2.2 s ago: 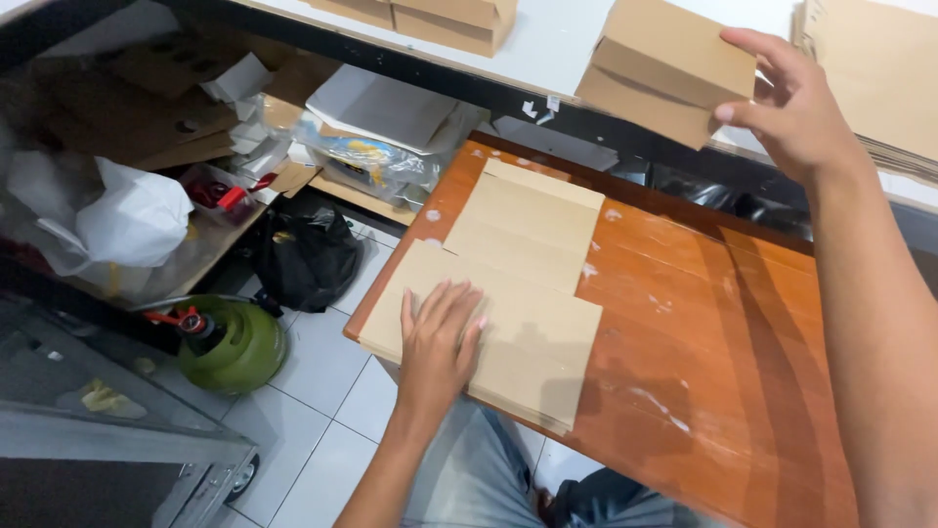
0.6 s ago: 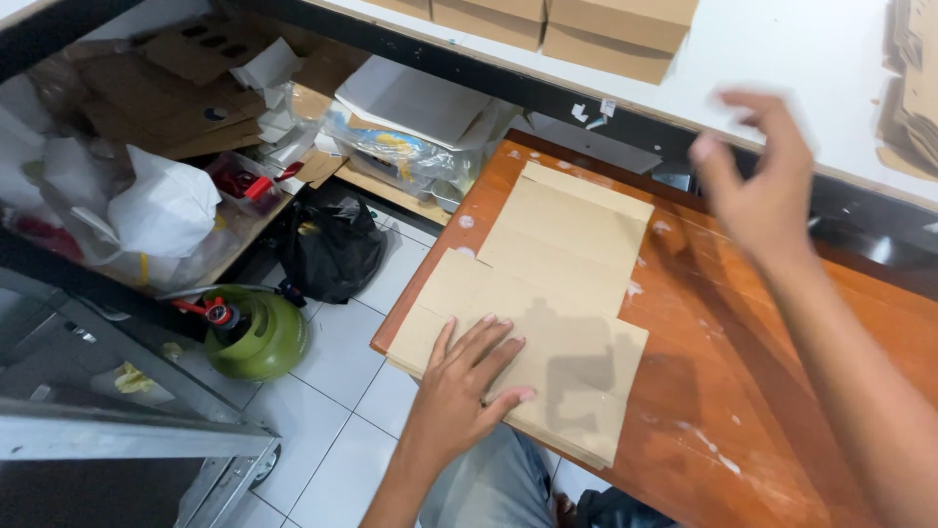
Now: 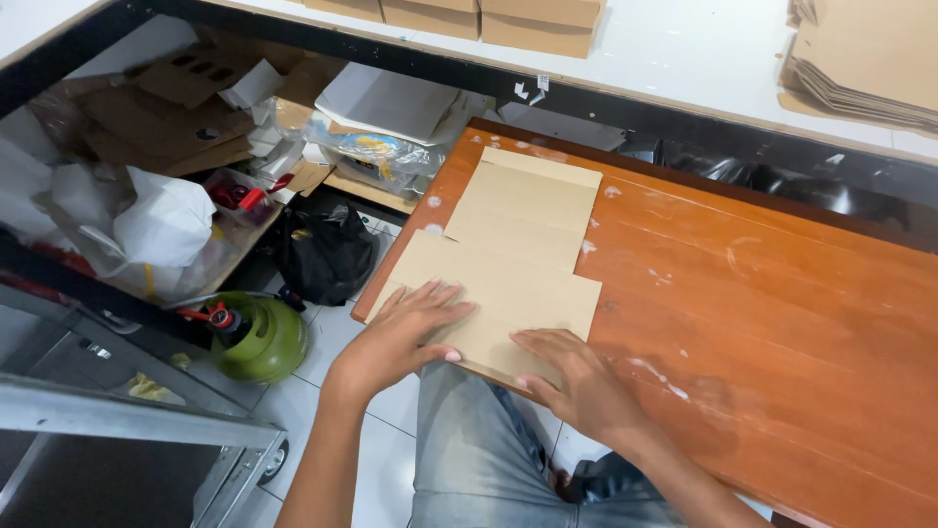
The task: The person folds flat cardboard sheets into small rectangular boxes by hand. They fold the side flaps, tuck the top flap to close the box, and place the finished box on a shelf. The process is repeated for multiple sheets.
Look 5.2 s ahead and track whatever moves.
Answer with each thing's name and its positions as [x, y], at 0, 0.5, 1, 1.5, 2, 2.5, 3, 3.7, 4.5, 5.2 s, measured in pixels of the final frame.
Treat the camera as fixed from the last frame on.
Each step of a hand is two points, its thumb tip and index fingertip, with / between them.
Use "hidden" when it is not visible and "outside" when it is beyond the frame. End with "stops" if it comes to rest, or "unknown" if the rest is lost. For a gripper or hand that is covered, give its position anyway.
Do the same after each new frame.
flat die-cut cardboard sheet: [503, 264] [500, 266] [502, 252] [490, 226] [718, 336] [725, 360] [722, 358] [717, 359] [705, 345] [706, 335]
left hand: [455, 356]/[475, 306] [455, 336]/[465, 311] [453, 299]/[453, 299] [435, 242]/[437, 239] [636, 387]/[633, 404] [651, 391]/[654, 363] [693, 409]/[706, 373] [687, 417]/[688, 361] [654, 375]/[648, 380] [691, 369]/[704, 324]
right hand: [518, 380]/[513, 338] [522, 363]/[507, 334] [518, 318]/[521, 327] [538, 265]/[510, 264] [799, 525]/[786, 486] [760, 436]/[783, 423] [675, 402]/[700, 363] [711, 440]/[754, 391] [768, 421]/[755, 425] [736, 365]/[722, 332]

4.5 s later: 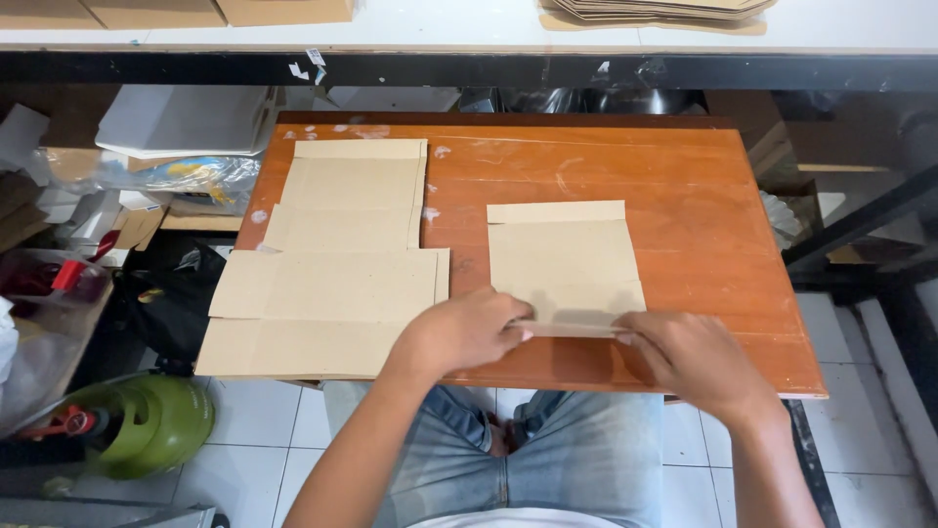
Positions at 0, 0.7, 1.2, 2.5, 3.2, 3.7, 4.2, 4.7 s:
flat die-cut cardboard sheet: [566, 279] [568, 266] [565, 264] [558, 247] [574, 290] [568, 281] [564, 274] [567, 272]
left hand: [521, 327]/[519, 333] [556, 307]/[557, 259] [548, 289]/[552, 255] [550, 299]/[548, 299] [578, 372]/[593, 330] [559, 226]/[558, 174] [545, 210]/[538, 176] [529, 195]/[519, 192]
right hand: [626, 334]/[620, 339] [596, 288]/[578, 261] [573, 284]/[583, 244] [632, 304]/[621, 289] [576, 225]/[576, 174] [571, 209]/[574, 201] [578, 212]/[569, 181] [603, 198]/[591, 193]

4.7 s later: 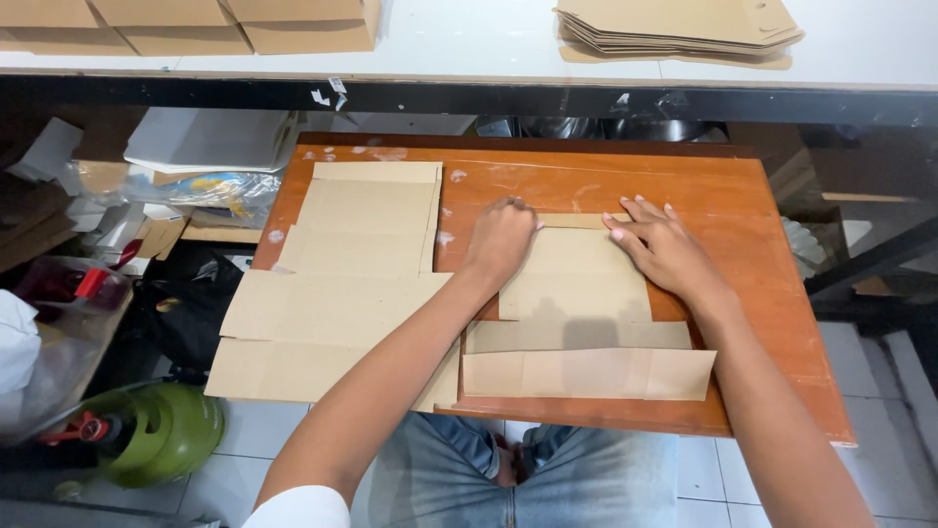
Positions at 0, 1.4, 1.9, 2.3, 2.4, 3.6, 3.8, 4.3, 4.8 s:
flat die-cut cardboard sheet: [576, 305] [581, 307] [581, 311] [592, 311] [591, 309] [584, 314] [588, 313] [597, 310] [600, 318]
left hand: [539, 226]/[529, 222] [579, 309]/[589, 254] [579, 297]/[585, 249] [572, 304]/[575, 250] [573, 303]/[575, 249] [542, 203]/[530, 159] [515, 197]/[529, 181] [534, 387]/[508, 350] [562, 421]/[550, 364]
right hand: [613, 233]/[602, 226] [612, 305]/[620, 311] [586, 300]/[570, 257] [630, 301]/[615, 260] [623, 298]/[607, 257] [589, 444]/[619, 412] [583, 436]/[599, 388] [574, 426]/[587, 372] [570, 432]/[582, 364]

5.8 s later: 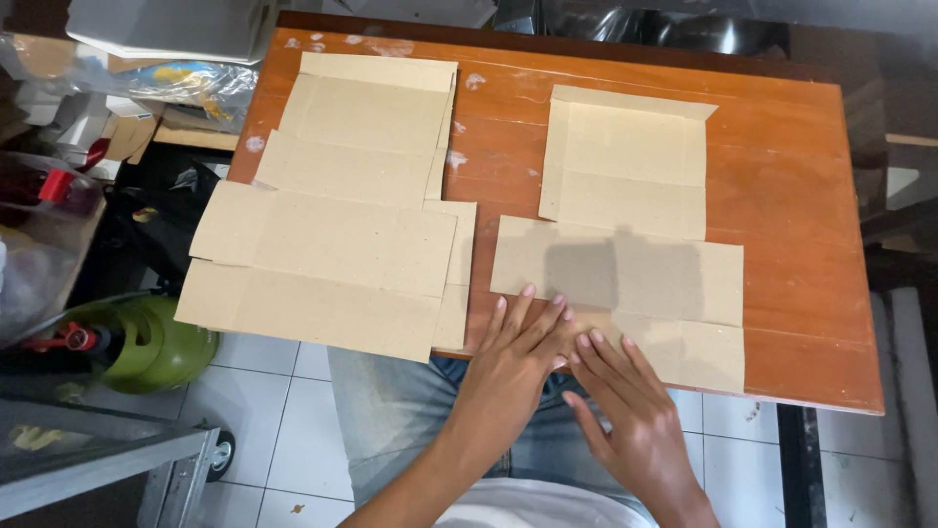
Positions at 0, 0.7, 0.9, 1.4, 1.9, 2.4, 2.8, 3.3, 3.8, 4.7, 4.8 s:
flat die-cut cardboard sheet: [621, 243] [639, 241] [645, 237] [652, 235] [641, 231] [644, 229] [644, 228] [648, 232] [645, 233] stops
left hand: [558, 357]/[571, 318] [580, 324]/[585, 261] [591, 323]/[599, 274] [620, 345]/[597, 283] [586, 326]/[593, 299] [624, 252]/[595, 190] [615, 261]/[583, 208] [607, 268]/[584, 212] [601, 190]/[584, 143] [613, 202]/[587, 156] [615, 199]/[591, 159]
right hand: [564, 394]/[569, 352] [579, 384]/[578, 359] [621, 344]/[603, 321] [583, 269]/[576, 209] [589, 267]/[591, 205] [602, 261]/[599, 204] [606, 221]/[587, 189] [570, 197]/[576, 155] [592, 188]/[581, 151] [565, 116]/[583, 77] [576, 112]/[588, 74]

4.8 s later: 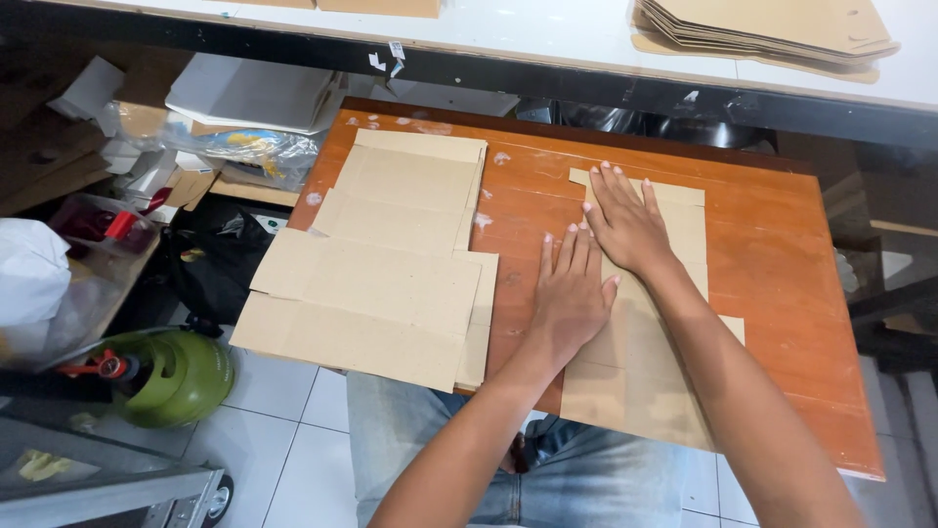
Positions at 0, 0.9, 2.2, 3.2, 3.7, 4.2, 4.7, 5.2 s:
flat die-cut cardboard sheet: [639, 308] [639, 311] [640, 317] [643, 319] [651, 324] [659, 328] [653, 325] [651, 325]
left hand: [617, 278]/[597, 242] [593, 213]/[599, 187] [601, 232]/[618, 202] [664, 237]/[667, 215] [665, 240]/[669, 214] [663, 239]/[663, 200] [667, 242]/[688, 223] [667, 243]/[671, 222]
right hand: [583, 203]/[594, 173] [596, 209]/[607, 169] [695, 215]/[713, 196] [698, 210]/[697, 184] [671, 241]/[676, 217] [710, 243]/[739, 225] [689, 256]/[677, 233] [681, 245]/[681, 228]

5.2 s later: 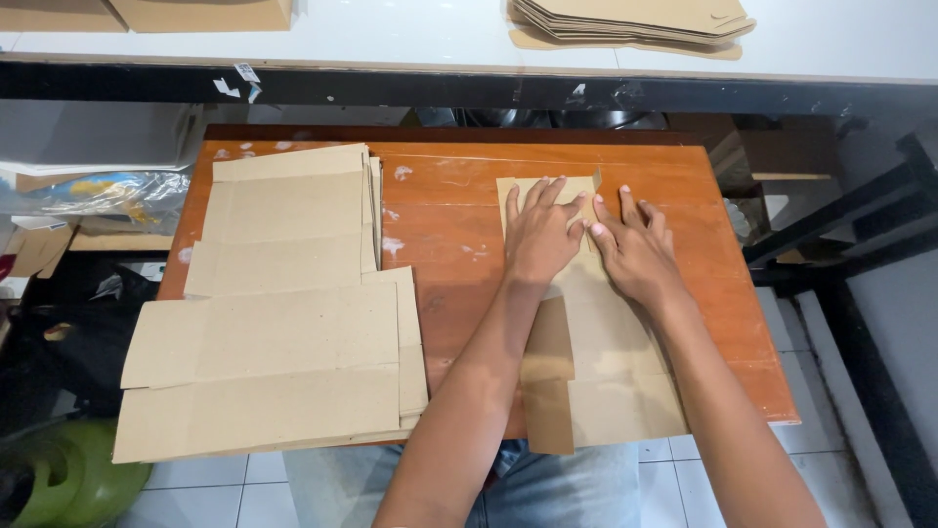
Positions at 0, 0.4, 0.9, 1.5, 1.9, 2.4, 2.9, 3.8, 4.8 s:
flat die-cut cardboard sheet: [583, 305] [579, 304] [575, 301] [569, 301] [569, 300] [573, 300] [567, 302] [554, 306] [560, 311]
left hand: [584, 223]/[584, 201] [598, 229]/[587, 194] [595, 229]/[604, 215] [599, 247]/[599, 219] [597, 245]/[597, 217] [606, 256]/[597, 208] [603, 257]/[598, 211] [593, 311]/[611, 237] [591, 310]/[612, 239]
right hand: [597, 224]/[595, 206] [604, 285]/[605, 254] [586, 299]/[598, 262] [595, 281]/[605, 250] [590, 313]/[601, 278] [620, 346]/[672, 296] [631, 340]/[686, 297] [597, 358]/[609, 351] [606, 427]/[611, 370]

